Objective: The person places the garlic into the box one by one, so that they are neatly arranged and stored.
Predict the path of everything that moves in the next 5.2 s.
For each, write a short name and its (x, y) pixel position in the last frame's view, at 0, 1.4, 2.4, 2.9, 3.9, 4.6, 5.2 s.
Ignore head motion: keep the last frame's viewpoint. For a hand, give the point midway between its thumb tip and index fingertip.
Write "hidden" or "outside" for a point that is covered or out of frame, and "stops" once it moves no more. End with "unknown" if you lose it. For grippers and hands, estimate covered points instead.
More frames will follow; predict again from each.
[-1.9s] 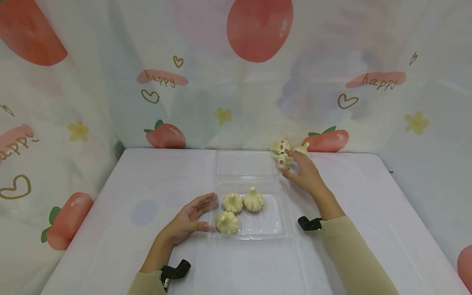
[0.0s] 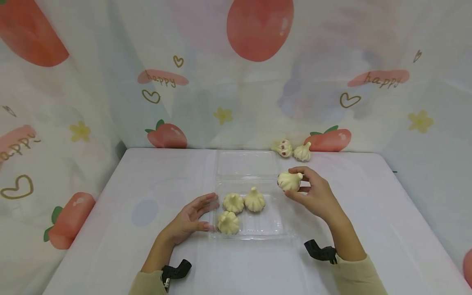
white garlic bulb: (289, 181) (273, 201) (268, 203) (271, 198) stops
right hand: (295, 182) (278, 199) (267, 201) (257, 219) (271, 205) (306, 159) (319, 147)

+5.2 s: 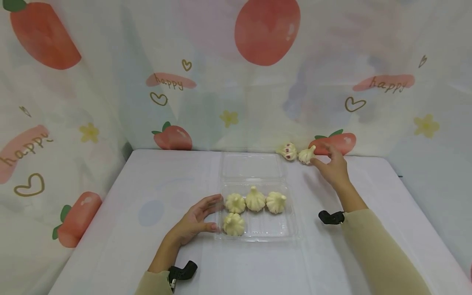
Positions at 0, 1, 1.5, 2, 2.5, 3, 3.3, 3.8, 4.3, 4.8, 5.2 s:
white garlic bulb: (307, 156) (303, 160) (305, 165) (306, 170) (304, 178) (301, 179) (296, 181) (285, 188) (277, 195) (269, 204) (263, 211)
right hand: (324, 150) (310, 156) (313, 161) (315, 166) (313, 175) (309, 176) (304, 179) (293, 188) (285, 196) (277, 205) (270, 212)

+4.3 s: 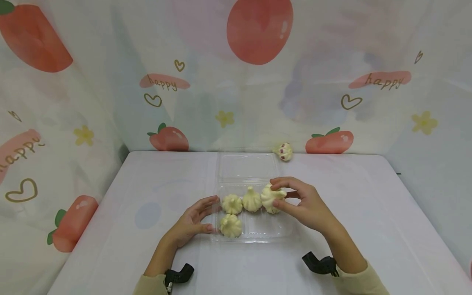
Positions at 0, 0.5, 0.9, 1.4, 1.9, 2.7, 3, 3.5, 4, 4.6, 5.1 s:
white garlic bulb: (271, 196) (262, 205) (257, 213) (253, 217) (252, 219) (251, 227) stops
right hand: (280, 197) (272, 206) (265, 213) (260, 219) (258, 220) (255, 225) (255, 226) (256, 226) (256, 225) (257, 223) (258, 220)

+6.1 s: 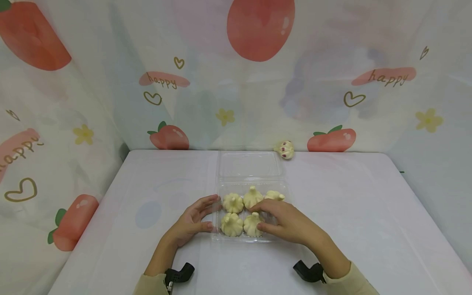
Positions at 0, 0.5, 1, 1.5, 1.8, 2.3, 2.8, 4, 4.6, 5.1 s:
right hand: (261, 219) (261, 220) (262, 221) (263, 222) (262, 222) (261, 223) (262, 222) (290, 175) (293, 154) (292, 155)

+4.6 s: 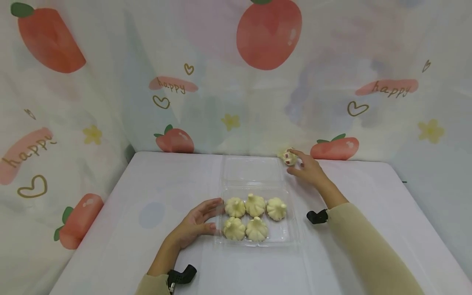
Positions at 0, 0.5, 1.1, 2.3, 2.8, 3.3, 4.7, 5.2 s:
garlic bulb with purple spots: (288, 157) (288, 160) (316, 172) (285, 223) (285, 226) (285, 228) (284, 232) (284, 232)
right hand: (296, 160) (295, 161) (316, 169) (287, 228) (286, 227) (285, 221) (300, 174) (306, 189)

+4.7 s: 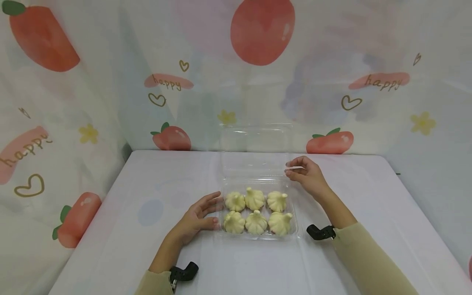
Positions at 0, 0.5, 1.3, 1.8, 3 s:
left hand: (228, 206) (227, 204) (223, 197) (227, 205) (239, 234)
right hand: (296, 169) (302, 183) (307, 194) (307, 210) (306, 233)

